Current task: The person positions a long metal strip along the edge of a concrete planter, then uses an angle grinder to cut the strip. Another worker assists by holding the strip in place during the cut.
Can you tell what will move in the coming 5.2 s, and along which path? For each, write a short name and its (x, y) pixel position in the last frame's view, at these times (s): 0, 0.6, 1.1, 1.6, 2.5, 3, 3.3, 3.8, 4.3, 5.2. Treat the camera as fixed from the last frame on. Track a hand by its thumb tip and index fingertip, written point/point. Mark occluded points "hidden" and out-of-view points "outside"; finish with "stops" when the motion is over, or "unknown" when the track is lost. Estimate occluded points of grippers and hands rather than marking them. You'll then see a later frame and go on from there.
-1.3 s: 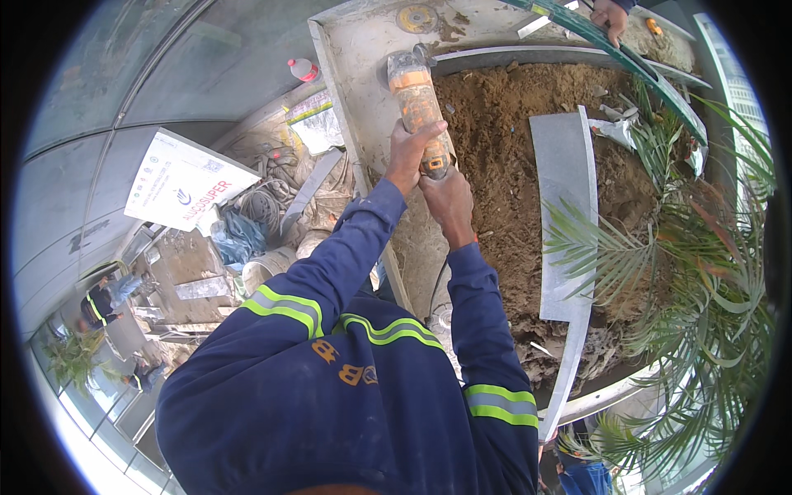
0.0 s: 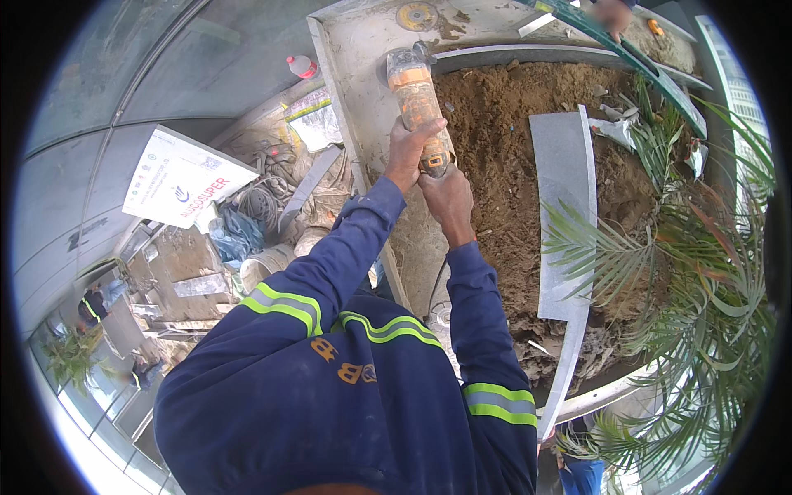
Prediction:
orange angle grinder: (418, 106) (418, 105) (419, 104) (419, 105) (419, 104) (421, 103) (423, 102) (422, 102) (426, 103) (422, 206)
left hand: (441, 121)/(430, 113) (443, 119)/(430, 113) (440, 120)/(430, 111) (443, 118)/(432, 112) (444, 117)/(435, 110) (446, 116)/(433, 110) (446, 116)/(435, 109) (449, 116)/(438, 109) (451, 115)/(440, 109) (427, 235)/(438, 219)
right hand: (422, 173)/(436, 174) (423, 171)/(437, 174) (423, 171)/(437, 175) (424, 170)/(439, 174) (426, 169)/(439, 173) (426, 168)/(440, 172) (427, 169)/(442, 172) (429, 168)/(444, 171) (431, 168)/(447, 171) (406, 292)/(421, 278)

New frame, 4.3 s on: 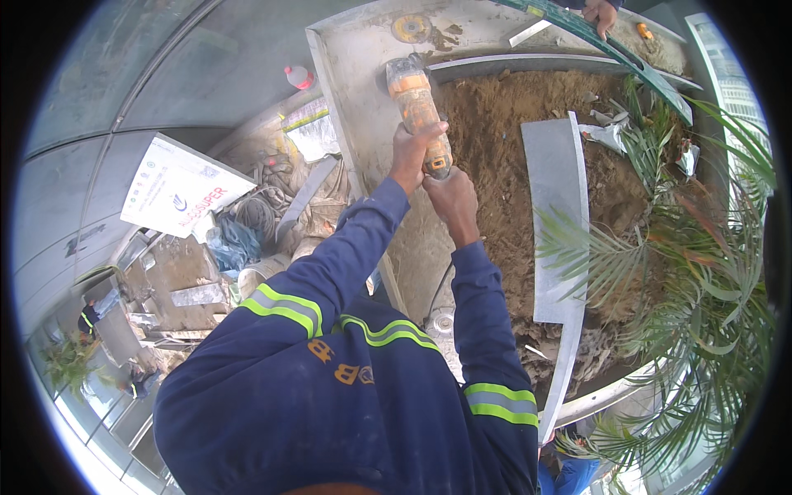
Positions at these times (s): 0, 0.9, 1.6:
orange angle grinder: (420, 113) (416, 212) (364, 237)
left hand: (444, 124)/(433, 118) (421, 239)/(432, 224) (365, 246)/(383, 233)
right hand: (425, 176)/(440, 179) (402, 296)/(416, 282) (363, 311)/(400, 297)

